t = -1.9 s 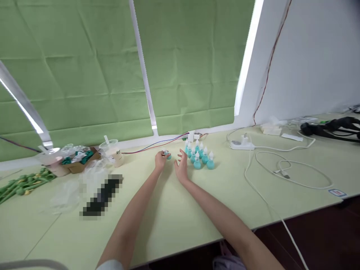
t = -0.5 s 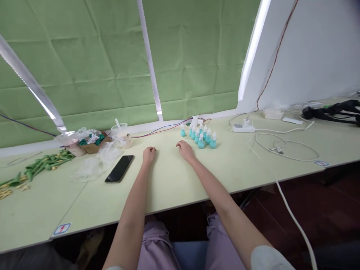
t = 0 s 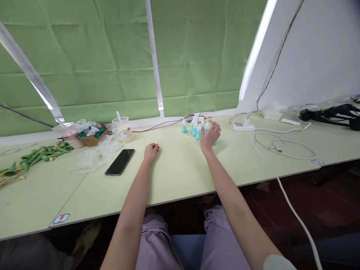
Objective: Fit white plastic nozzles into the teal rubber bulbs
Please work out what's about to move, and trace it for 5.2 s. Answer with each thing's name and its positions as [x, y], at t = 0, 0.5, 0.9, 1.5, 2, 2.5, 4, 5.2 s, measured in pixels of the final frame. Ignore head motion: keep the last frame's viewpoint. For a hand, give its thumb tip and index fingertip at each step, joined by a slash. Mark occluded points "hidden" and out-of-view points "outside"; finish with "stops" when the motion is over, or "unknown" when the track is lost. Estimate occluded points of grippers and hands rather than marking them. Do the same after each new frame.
teal rubber bulb: [190, 137] [178, 136] [169, 146] [163, 146] [166, 148] [171, 147] [168, 146] [171, 143]
white plastic nozzle: [194, 133] [184, 134] [174, 144] [167, 145] [169, 147] [174, 146] hidden [174, 142]
left hand: [158, 144]/[159, 149] [167, 146]/[163, 137] [170, 148]/[171, 144] [167, 145]/[165, 146] [169, 148]/[168, 146] [175, 147]/[174, 146] [171, 148]/[171, 144] [173, 145]/[170, 146]
right hand: [204, 126]/[209, 120] [184, 134]/[185, 132] [173, 144]/[175, 143] [184, 137]/[183, 134] [184, 145]/[181, 142] [175, 144]/[175, 145] [179, 146]/[175, 147] [174, 142]/[174, 140]

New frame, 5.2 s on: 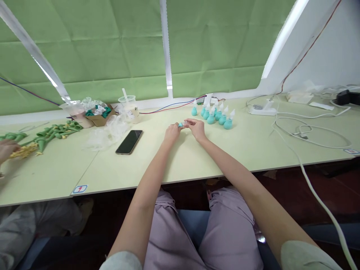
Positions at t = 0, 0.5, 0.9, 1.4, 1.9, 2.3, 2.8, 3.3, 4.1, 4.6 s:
teal rubber bulb: [180, 125] [179, 125] [179, 124] [162, 123] [159, 126] stops
white plastic nozzle: [184, 124] [183, 125] [182, 124] [195, 118] [179, 124] [196, 121] [194, 121] [180, 124] stops
left hand: [182, 127]/[178, 128] [180, 128]/[176, 128] [182, 126]/[177, 128] [165, 124]/[162, 122] [164, 126]/[161, 126] [163, 122]/[157, 118] [177, 125]/[177, 120] [179, 126]/[179, 125] stops
right hand: [184, 124]/[183, 121] [181, 125]/[182, 124] [181, 123]/[181, 122] [195, 118]/[192, 114] [179, 125]/[176, 118] [192, 123]/[191, 119] [190, 122]/[190, 121] [181, 123]/[180, 123] stops

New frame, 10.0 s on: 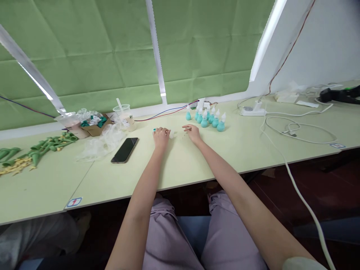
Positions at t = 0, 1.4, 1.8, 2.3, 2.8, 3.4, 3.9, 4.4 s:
teal rubber bulb: [155, 131] [153, 129] [153, 122] stops
white plastic nozzle: [174, 134] [174, 134] [174, 134] [174, 134] [166, 137] [160, 124] [170, 122] [170, 122]
left hand: [169, 130]/[169, 133] [156, 131]/[154, 126] [154, 124]/[151, 119] [149, 125]/[145, 123] [150, 129]/[152, 129] stops
right hand: [187, 130]/[182, 128] [170, 129]/[168, 129] [170, 122]/[169, 119] [171, 135]/[168, 133] [166, 137]/[166, 138] [158, 124]/[158, 124] [175, 131]/[172, 129] [184, 137]/[180, 136]

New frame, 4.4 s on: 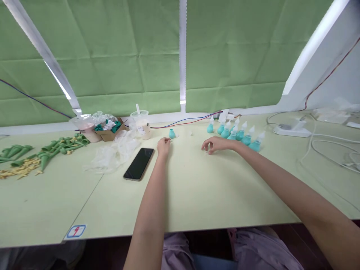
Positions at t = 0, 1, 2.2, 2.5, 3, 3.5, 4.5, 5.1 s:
teal rubber bulb: [210, 129] [210, 129] [210, 129] [210, 129] [210, 129] [209, 129] [170, 136] [170, 138]
white plastic nozzle: [212, 120] [212, 120] [212, 120] [212, 120] [211, 120] [210, 121] [210, 138] [208, 139]
left hand: [168, 141]/[170, 140] [169, 141]/[171, 140] [169, 141]/[171, 140] [169, 140]/[171, 140] [169, 140]/[171, 140] [168, 140]/[171, 140] [175, 134]/[173, 131] [172, 134]/[169, 132]
right hand: [208, 154]/[202, 151] [182, 136]/[180, 134] [191, 140]/[190, 140] [184, 134]/[183, 134] [193, 115]/[192, 115] [210, 122]/[207, 120] [207, 138]/[207, 136] [204, 139]/[201, 137]

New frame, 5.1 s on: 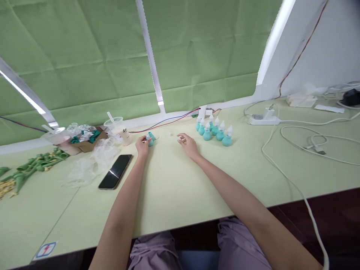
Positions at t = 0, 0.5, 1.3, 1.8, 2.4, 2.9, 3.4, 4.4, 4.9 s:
white plastic nozzle: [182, 140] [174, 142] [167, 149] [165, 148] [165, 148] [166, 149] [165, 149] [155, 149] [156, 152]
left hand: [151, 138]/[148, 136] [171, 144]/[170, 139] [171, 149]/[168, 142] [168, 150]/[166, 140] [169, 149]/[169, 144] [169, 149]/[169, 146] [170, 147]/[169, 147] [160, 148]/[163, 145] [161, 151]/[161, 151]
right hand: [179, 140]/[177, 138] [174, 141]/[174, 141] [170, 146]/[169, 146] [168, 147]/[168, 147] [168, 147]/[166, 144] [168, 147]/[167, 147] [168, 146]/[167, 147] [169, 138]/[171, 140] [160, 138]/[161, 139]

